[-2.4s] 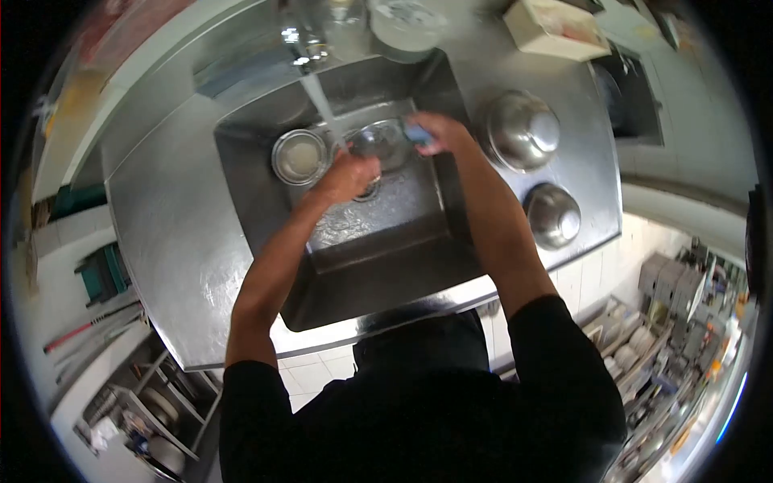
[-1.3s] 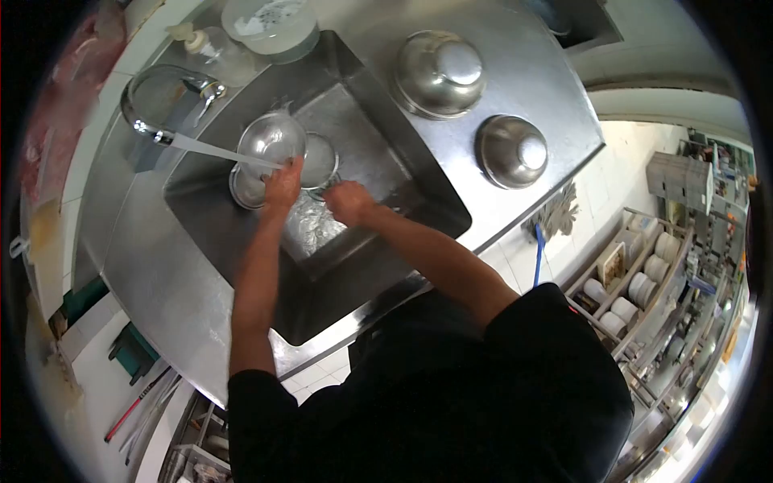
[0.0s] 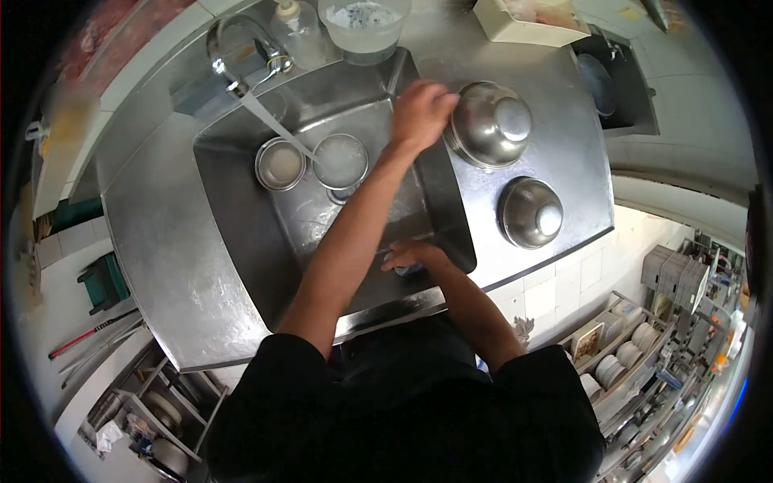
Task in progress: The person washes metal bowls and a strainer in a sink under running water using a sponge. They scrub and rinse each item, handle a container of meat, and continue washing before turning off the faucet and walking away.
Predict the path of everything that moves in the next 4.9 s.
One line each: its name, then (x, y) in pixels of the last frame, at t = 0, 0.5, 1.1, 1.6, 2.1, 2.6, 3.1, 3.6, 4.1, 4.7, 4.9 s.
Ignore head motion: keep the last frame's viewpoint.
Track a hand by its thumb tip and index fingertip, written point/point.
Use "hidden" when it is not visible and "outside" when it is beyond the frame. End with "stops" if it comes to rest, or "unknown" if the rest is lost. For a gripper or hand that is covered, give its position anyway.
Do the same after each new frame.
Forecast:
blue sponge: (407, 267) (412, 271) (392, 180) (388, 181) (387, 177) (387, 185) (404, 182) (387, 172) (369, 194) (385, 236) hidden
steel bowl: (339, 161) (339, 161) (353, 156) (350, 157) (353, 151) (357, 156) (374, 152) (351, 156) (342, 180) (363, 241) (371, 243)
left hand: (457, 99)/(443, 89) (326, 162)/(319, 161) (331, 130)/(343, 111) (329, 132)/(333, 120) (327, 128)/(331, 115) (326, 134)/(330, 118) (342, 133)/(343, 116) (334, 129)/(324, 123) (313, 154)/(313, 148) (346, 218)/(342, 215) (354, 213)/(352, 208)
right hand: (385, 271)/(393, 258) (407, 268)/(405, 257) (403, 163)/(381, 153) (405, 170)/(382, 160) (404, 166)/(381, 156) (402, 173)/(380, 164) (419, 170)/(395, 162) (401, 159)/(381, 151) (376, 177)/(363, 179) (380, 217)/(379, 222) (381, 224)/(387, 211)

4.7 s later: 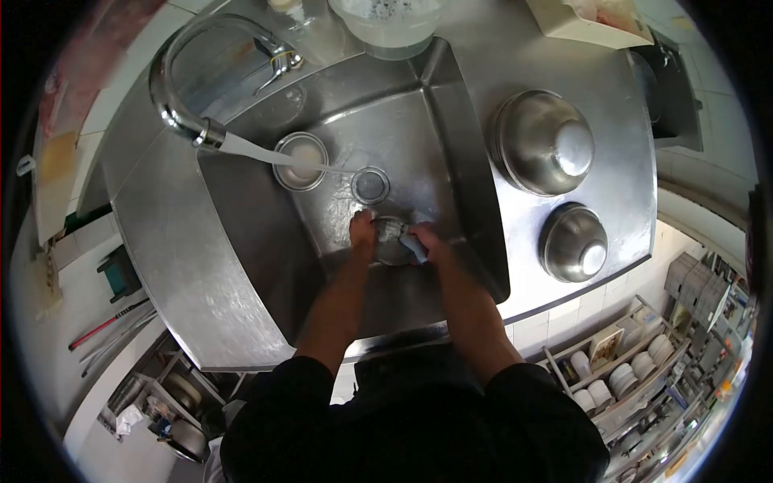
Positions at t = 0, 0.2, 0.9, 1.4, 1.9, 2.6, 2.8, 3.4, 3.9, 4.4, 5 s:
blue sponge: (413, 246) hidden hidden hidden hidden (363, 181) (361, 173) hidden hidden (396, 159) (351, 165)
steel bowl: (390, 239) (398, 239) (379, 195) (375, 193) (375, 194) (372, 167) (376, 172) (386, 141) (363, 141) (369, 145) (331, 196)
left hand: (372, 221)/(368, 217) (380, 217)/(378, 212) (361, 172)/(366, 165) (355, 176)/(356, 172) (355, 180)/(358, 171) (345, 160)/(343, 153) (345, 171)/(344, 145) (340, 147)/(335, 129) (326, 141)/(328, 108) (347, 127)/(334, 107) (285, 198)/(306, 185)
right hand: (408, 226)/(408, 230) (410, 231)/(417, 216) (376, 166)/(371, 160) (365, 168)/(364, 166) (369, 178)/(367, 169) (373, 160)/(379, 135) (364, 192)/(364, 166) (362, 145)/(366, 142) (396, 127)/(400, 111) (399, 144)/(395, 138) (337, 175)/(335, 150)

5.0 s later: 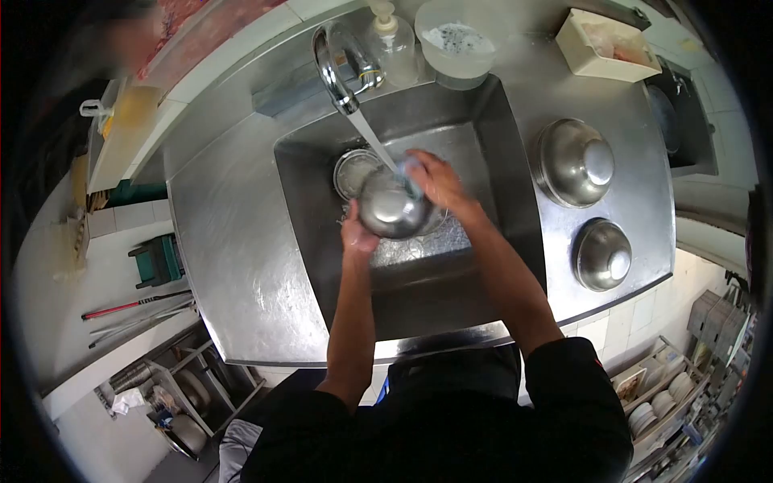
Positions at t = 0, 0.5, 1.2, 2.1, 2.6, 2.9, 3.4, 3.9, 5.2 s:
blue sponge: (413, 179) (374, 186) (455, 35) stops
steel bowl: (394, 203) (416, 191) (396, 180) (398, 176) (392, 183) (398, 183) (395, 184) (395, 183) (712, 194)
left hand: (353, 198)/(373, 191) (369, 193)/(382, 182) (414, 215)/(419, 204) (483, 331)/(477, 324) (503, 323)/(487, 319) (503, 323)/(489, 320) (501, 323)/(489, 320) (501, 323)/(490, 320) (671, 147)/(659, 108)
right hand: (408, 178)/(406, 159) (380, 186)/(382, 170) (457, 80)/(472, 52) (430, 194)/(418, 154) (417, 191)/(409, 178) (427, 197)/(416, 175) (423, 198)/(412, 175) (425, 198)/(413, 182) (721, 218)/(717, 198)

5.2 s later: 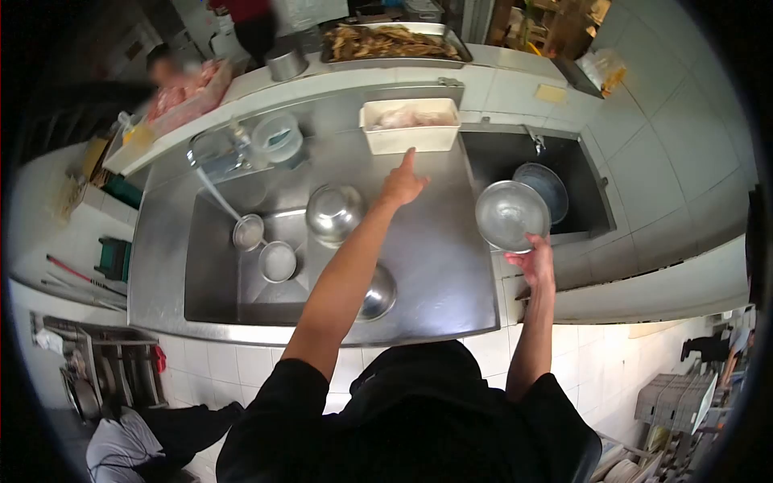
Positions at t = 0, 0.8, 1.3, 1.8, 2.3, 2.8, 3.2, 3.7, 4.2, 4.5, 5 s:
steel bowl: (512, 215) (535, 154) (491, 143) (478, 101) (505, 137) (464, 98) (502, 126) (523, 125) (592, 334) (574, 347) (573, 316)
white plastic container of meat: (409, 126) (412, 137) (437, 211) (436, 211) (431, 209) (435, 211) (434, 210) (435, 185) (405, 130) (400, 127) (407, 123)
left hand: (425, 180)/(410, 152) (414, 157)/(406, 145) (441, 241)/(437, 234) (440, 245)/(432, 235) (420, 262)/(402, 231) (424, 248)/(412, 225) (424, 257)/(411, 239) (432, 208)/(431, 204) (408, 138)/(406, 129) (397, 132)/(394, 122) (407, 130)/(406, 121)
right hand: (530, 234)/(534, 221) (549, 168)/(537, 167) (508, 140)/(506, 144) (506, 104)/(489, 116) (517, 129)/(515, 136) (485, 105)/(480, 112) (513, 124)/(521, 113) (544, 141)/(559, 117) (590, 351)/(604, 352) (573, 366)/(589, 362) (581, 332)/(588, 323)

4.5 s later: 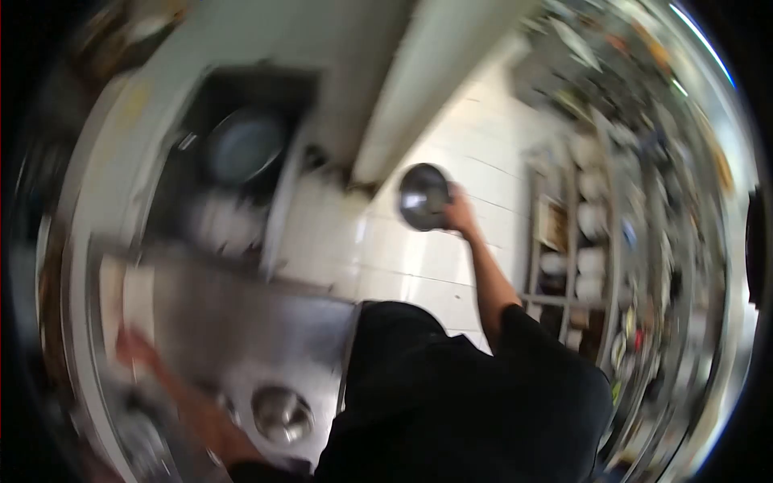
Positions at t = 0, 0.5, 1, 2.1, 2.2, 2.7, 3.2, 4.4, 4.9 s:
blue sponge: (140, 438) (140, 438) (140, 438) (140, 438) (140, 438) (140, 438) (140, 438) (140, 438) (146, 481)
steel bowl: (424, 197) (387, 195) (278, 305) (221, 450) (209, 448) (257, 469) (173, 432) (202, 435) (202, 435)
smaller steel bowl: (281, 414) (281, 414) (281, 414) (281, 414) (281, 414) (275, 409) (277, 410) (268, 426) (268, 426)
left hand: (130, 324)/(121, 324) (127, 327)/(118, 325) (191, 361)/(192, 352) (216, 475)/(212, 471) (199, 468)/(191, 460) (243, 472)/(242, 465) (193, 467)/(175, 459) (241, 482)/(238, 478) (263, 441)/(265, 441)
right hand: (445, 207)/(452, 183) (409, 199)/(404, 180) (288, 276)/(261, 264) (268, 398)/(251, 385) (276, 418)/(260, 405) (291, 439)/(252, 429) (291, 440)/(261, 430) (134, 447)/(132, 441) (145, 479)/(137, 475)

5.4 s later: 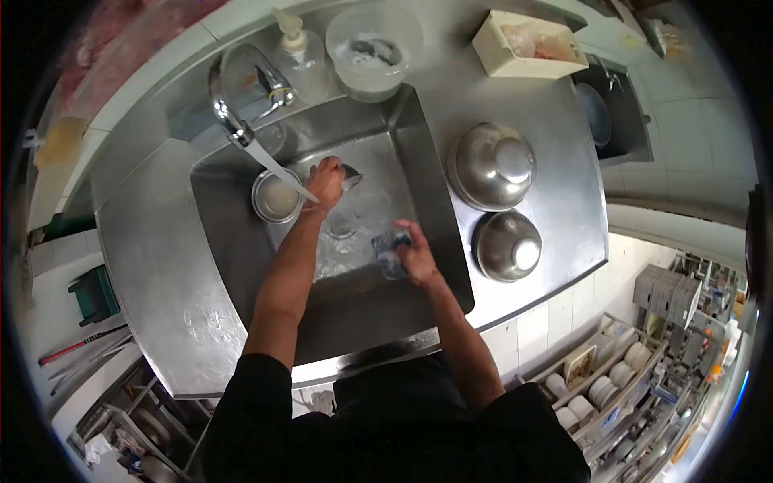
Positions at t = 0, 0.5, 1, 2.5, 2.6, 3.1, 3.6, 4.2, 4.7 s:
blue sponge: (390, 248) (393, 220) (325, 234) (380, 170) (381, 185) (366, 202) (383, 171) (314, 189) (278, 199)
steel bowl: (343, 179) (338, 172) (333, 221) (349, 180) (352, 160) (342, 174) (355, 203) (316, 235) (339, 195)
left hand: (337, 181)/(339, 176) (342, 182)/(343, 181) (307, 231)/(299, 220) (316, 176)/(325, 150) (328, 169)/(330, 141) (343, 148)/(343, 131) (348, 230)/(349, 224) (276, 235)/(289, 231) (286, 206)/(297, 196)
right hand: (400, 252)/(394, 230) (395, 218)/(388, 208) (341, 244)/(316, 220) (369, 175)/(383, 155) (372, 176)/(382, 167) (366, 188)/(364, 187) (381, 155)/(378, 171) (304, 205)/(306, 183) (285, 211)/(274, 176)

